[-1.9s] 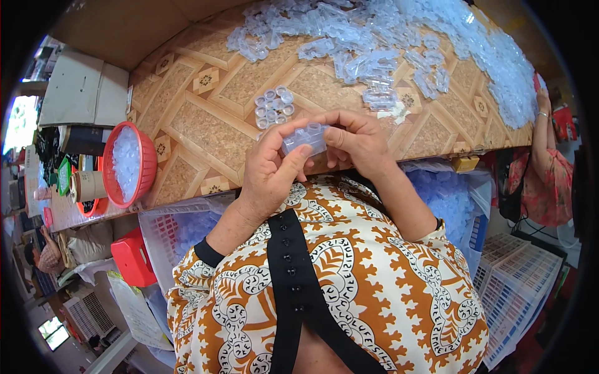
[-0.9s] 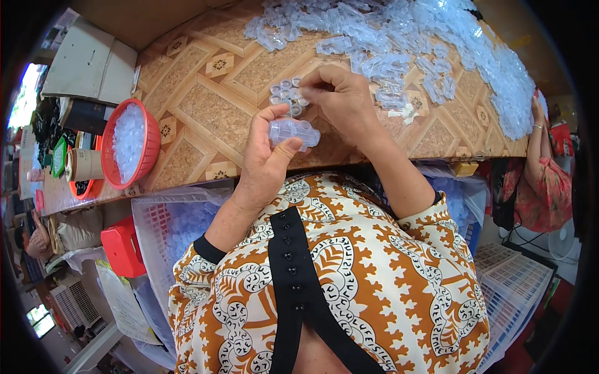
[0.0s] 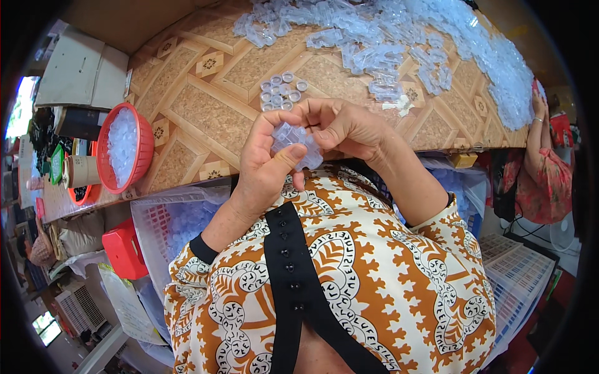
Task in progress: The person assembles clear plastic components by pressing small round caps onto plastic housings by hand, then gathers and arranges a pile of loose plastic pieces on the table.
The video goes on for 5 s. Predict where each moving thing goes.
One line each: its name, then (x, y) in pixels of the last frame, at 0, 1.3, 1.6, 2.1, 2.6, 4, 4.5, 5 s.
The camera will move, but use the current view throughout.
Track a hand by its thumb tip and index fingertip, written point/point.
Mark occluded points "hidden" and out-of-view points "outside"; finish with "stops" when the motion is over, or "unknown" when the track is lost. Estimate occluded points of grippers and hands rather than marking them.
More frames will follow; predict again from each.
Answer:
clear plastic housing half: (324, 38) (324, 38) (321, 42) (327, 84) (325, 79) hidden hidden hidden
clear plastic housing half: hidden hidden hidden (260, 43) (270, 56) (303, 42) hidden hidden
clear plastic housing half: hidden hidden hidden hidden hidden (345, 34) (376, 19) (363, 24)
left hand: (303, 144)/(295, 118) (193, 240)/(184, 221) (251, 157)/(246, 134) (260, 53)/(252, 32) (264, 64)/(248, 44) (302, 64)/(302, 21) (326, 51)/(327, 31) (337, 65)/(329, 33)
right hand: (314, 140)/(294, 124) (348, 57)/(341, 44) (328, 49)/(320, 41) (336, 78)/(325, 71) (338, 90)/(327, 60) (350, 58)/(349, 15) (376, 40)/(385, 7) (368, 45)/(369, 8)

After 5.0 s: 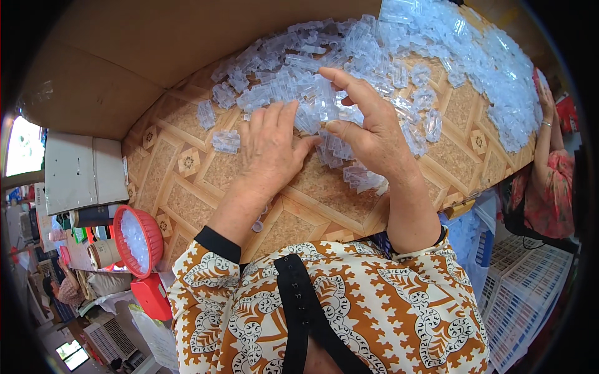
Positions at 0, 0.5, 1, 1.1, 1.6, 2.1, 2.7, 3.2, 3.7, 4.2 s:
clear plastic housing half: (324, 99) (336, 89) (337, 90) (336, 92) (303, 121) (293, 135) (293, 149) (300, 155) (283, 175) (250, 205)
clear plastic housing half: hidden hidden (304, 115) (303, 119) (293, 125) (282, 137) (269, 148) (271, 154) (266, 171) (247, 207)
left hand: (311, 139)/(295, 104) (273, 131)/(267, 99) (293, 136)/(292, 119) (288, 138)/(288, 122) (292, 144)/(277, 121) (290, 160)/(274, 136) (277, 174)/(261, 156) (268, 174)/(248, 155) (276, 196)/(256, 171) (262, 227)/(229, 197)
right hand: (334, 125)/(328, 75) (342, 114)/(342, 67) (344, 113)/(346, 67) (341, 115)/(343, 68) (311, 145)/(305, 95) (309, 162)/(291, 104) (316, 181)/(280, 115) (328, 184)/(282, 116) (315, 203)/(267, 143) (277, 237)/(244, 172)

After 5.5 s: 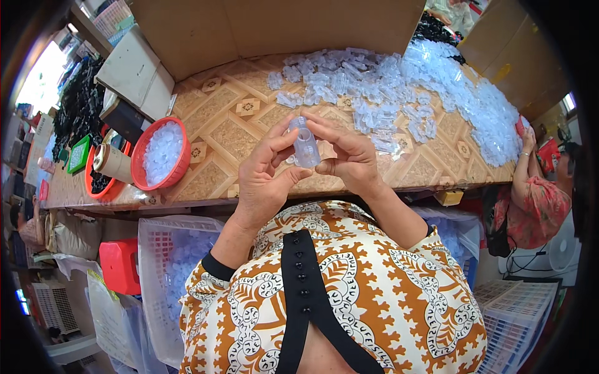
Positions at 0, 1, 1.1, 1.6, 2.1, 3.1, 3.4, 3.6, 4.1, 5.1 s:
clear plastic housing half: (305, 144) (298, 165) (299, 169) (307, 170) (302, 177) (302, 178) (306, 185) (308, 179) (225, 228) hidden
clear plastic housing half: (303, 146) (297, 167) (298, 171) (305, 171) (300, 178) (301, 179) (305, 186) (306, 180) (224, 229) hidden
small round cap: hidden (319, 133) (319, 133) (321, 139) (308, 165) hidden hidden hidden hidden hidden
left hand: (307, 171)/(298, 132) (308, 170)/(300, 150) (304, 173)/(297, 160) (311, 178)/(303, 159) (305, 179)/(295, 158) (298, 190)/(296, 169) (306, 193)/(307, 176) (310, 185)/(308, 169) (227, 235)/(226, 219) (362, 153)/(354, 112)
right hand: (315, 173)/(309, 125) (315, 174)/(310, 151) (333, 147)/(325, 133) (323, 140)/(323, 135) (314, 167)/(308, 161) (313, 182)/(304, 162) (318, 186)/(308, 167) (315, 178)/(305, 165) (353, 144)/(353, 129) (369, 137)/(367, 125)

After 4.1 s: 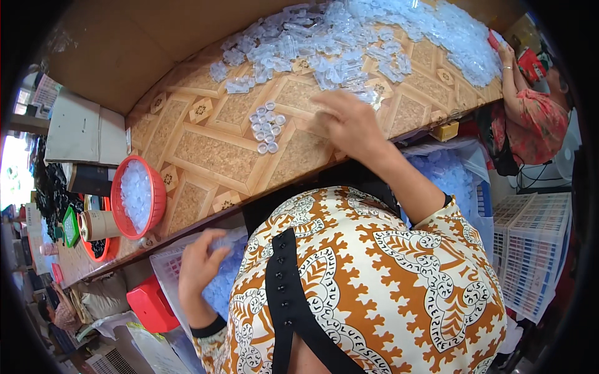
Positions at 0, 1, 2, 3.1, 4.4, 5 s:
clear plastic housing half: hidden (326, 95) (326, 130) (323, 127) (294, 108) (291, 117)
clear plastic housing half: hidden hidden (334, 105) (334, 111) (310, 100) (299, 117)
left hand: (227, 252)/(220, 236) (334, 123)/(310, 79) (298, 141)/(320, 119) (323, 141)/(316, 115) (305, 130)/(281, 96) (303, 138)/(282, 108)
right hand: (322, 115)/(316, 99) (337, 102)/(331, 89) (354, 98)/(350, 86) (345, 124)/(345, 109) (315, 89)/(297, 82) (307, 117)/(291, 97)

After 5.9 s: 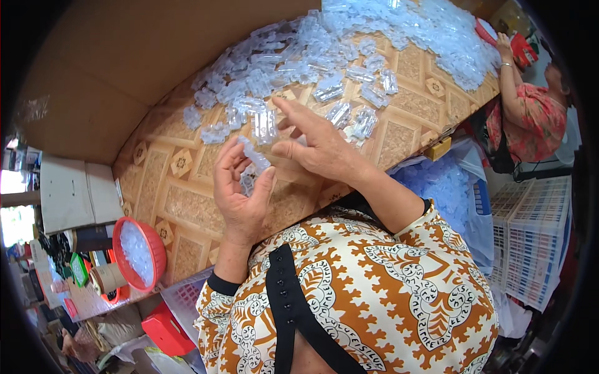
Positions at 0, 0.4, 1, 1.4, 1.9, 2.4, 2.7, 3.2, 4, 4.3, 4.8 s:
clear plastic housing half: (255, 155) (261, 130) (249, 132) (244, 124) (245, 128) stops
clear plastic housing half: (328, 89) (331, 94) (315, 97) (276, 120) (276, 147) stops
clear plastic housing half: hidden hidden hidden hidden hidden (282, 82) (281, 77) (288, 119) (280, 110) stops
clear plastic housing half: hidden hidden hidden hidden hidden hidden hidden (294, 71) (297, 75) (288, 76) (267, 100)
left hand: (269, 171)/(240, 142) (269, 148)/(247, 120) (259, 145)/(239, 119) (257, 144)/(234, 115) (255, 146)/(236, 121) (257, 146)/(238, 122) (256, 150)/(238, 123) (260, 149)/(238, 120) (259, 151)/(239, 124) (260, 152)/(239, 126) (262, 150)/(235, 122)
right hand: (282, 144)/(278, 99) (340, 101)/(334, 81) (315, 104)/(305, 93) (272, 95)/(260, 101) (303, 85)/(291, 70) (299, 93)/(282, 76) (298, 86)/(287, 68) (288, 107)/(290, 103) (308, 86)/(303, 64) (294, 89)/(296, 68) (276, 106)/(278, 91)

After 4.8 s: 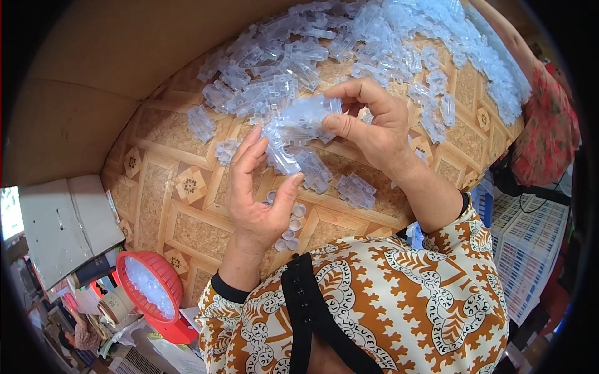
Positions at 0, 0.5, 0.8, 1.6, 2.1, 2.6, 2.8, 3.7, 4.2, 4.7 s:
clear plastic housing half: (282, 155) (280, 157) (281, 159) (284, 158) (290, 158) (290, 152) (304, 155) (281, 144) (279, 143) (285, 141)
clear plastic housing half: (311, 114) (362, 86) (348, 90) (347, 97) (347, 97) hidden hidden hidden hidden hidden
clear plastic housing half: hidden hidden hidden hidden (322, 63) (359, 97) (353, 97) hidden hidden hidden
clear plastic housing half: hidden hidden hidden hidden hidden hidden hidden (307, 76) (324, 70) (316, 98)
left hand: (298, 176)/(265, 139) (295, 178)/(263, 142) (294, 179)/(264, 144) (294, 176)/(267, 142) (304, 172)/(278, 139) (305, 162)/(283, 130) (316, 168)/(297, 136) (285, 155)/(267, 124) (282, 155)/(266, 127) (300, 160)/(266, 123)
right hand: (322, 124)/(326, 101) (367, 85)/(363, 61) (367, 100)/(352, 81) (352, 76)/(337, 61) (342, 68)/(331, 57) (380, 107)/(369, 97) (365, 132)/(358, 110) (320, 91)/(310, 68) (333, 86)/(334, 67) (319, 115)/(320, 97)

